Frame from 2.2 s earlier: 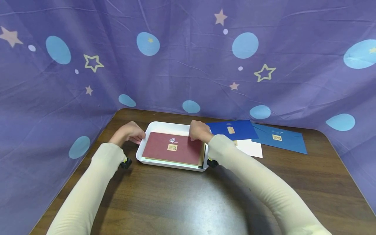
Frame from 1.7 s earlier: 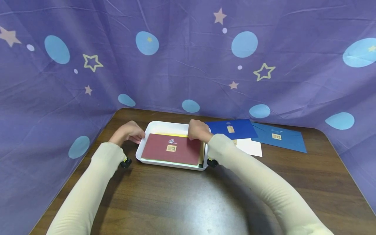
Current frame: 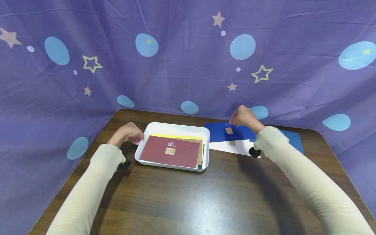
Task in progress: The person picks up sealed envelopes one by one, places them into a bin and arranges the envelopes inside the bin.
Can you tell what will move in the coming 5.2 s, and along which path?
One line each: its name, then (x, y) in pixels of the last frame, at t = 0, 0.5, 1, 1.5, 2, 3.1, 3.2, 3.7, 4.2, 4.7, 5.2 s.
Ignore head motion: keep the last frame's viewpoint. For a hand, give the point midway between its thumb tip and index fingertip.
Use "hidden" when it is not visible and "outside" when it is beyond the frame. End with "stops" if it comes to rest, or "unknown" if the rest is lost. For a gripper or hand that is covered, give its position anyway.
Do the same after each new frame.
royal blue envelope: (229, 131) (229, 131) (229, 131) (229, 131) (229, 131) (230, 131) (230, 131) (230, 131) (233, 131) (234, 134) (239, 138)
right hand: (226, 123) (241, 122) (245, 125) (245, 128) (245, 130) (245, 131) (245, 131) (246, 131) (249, 132) (253, 134) (259, 137)

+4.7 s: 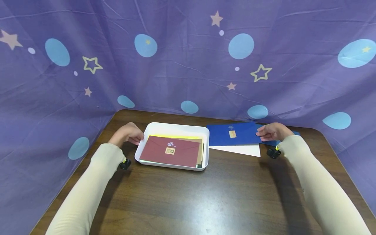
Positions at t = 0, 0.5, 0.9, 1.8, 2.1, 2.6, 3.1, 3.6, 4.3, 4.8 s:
royal blue envelope: (233, 134) (238, 137) (242, 137) (246, 127) (244, 123) (230, 122) (216, 130) (207, 136) (204, 141) (203, 142)
right hand: (253, 133) (259, 136) (264, 138) (269, 130) (267, 127) (255, 126) (241, 129) (231, 133) (226, 136) (225, 135)

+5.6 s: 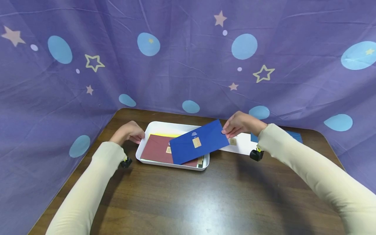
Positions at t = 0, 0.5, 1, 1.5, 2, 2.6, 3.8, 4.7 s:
royal blue envelope: (198, 142) (188, 143) (183, 142) (178, 143) (174, 143) (173, 144) stops
right hand: (219, 132) (209, 136) (203, 137) (198, 140) (196, 141) (194, 142) (195, 143) (197, 138)

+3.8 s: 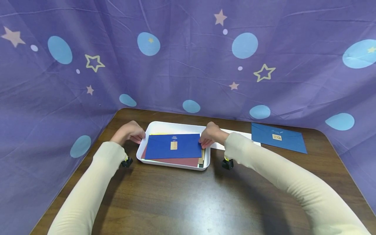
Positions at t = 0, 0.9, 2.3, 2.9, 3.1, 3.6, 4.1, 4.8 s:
right hand: (196, 142) (198, 137) (234, 122) (253, 123) (258, 126) (266, 131) (273, 134) (270, 133)

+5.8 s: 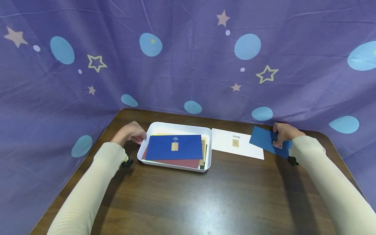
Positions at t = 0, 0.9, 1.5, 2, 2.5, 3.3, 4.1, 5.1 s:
right hand: (271, 139) (272, 139) (274, 138) (279, 136) (282, 136) (279, 137) (279, 135) (272, 129)

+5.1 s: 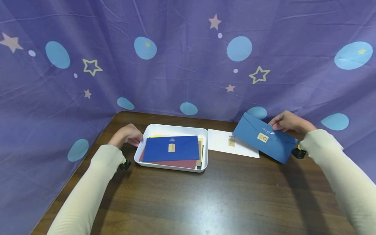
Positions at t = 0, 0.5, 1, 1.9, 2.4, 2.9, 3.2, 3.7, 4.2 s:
teal blue envelope: (264, 138) (250, 138) (233, 137) (202, 138) (197, 143) (189, 145) (185, 145) (182, 147) (183, 148)
right hand: (266, 128) (250, 125) (233, 123) (202, 124) (195, 129) (187, 131) (184, 132) (180, 133) (186, 136)

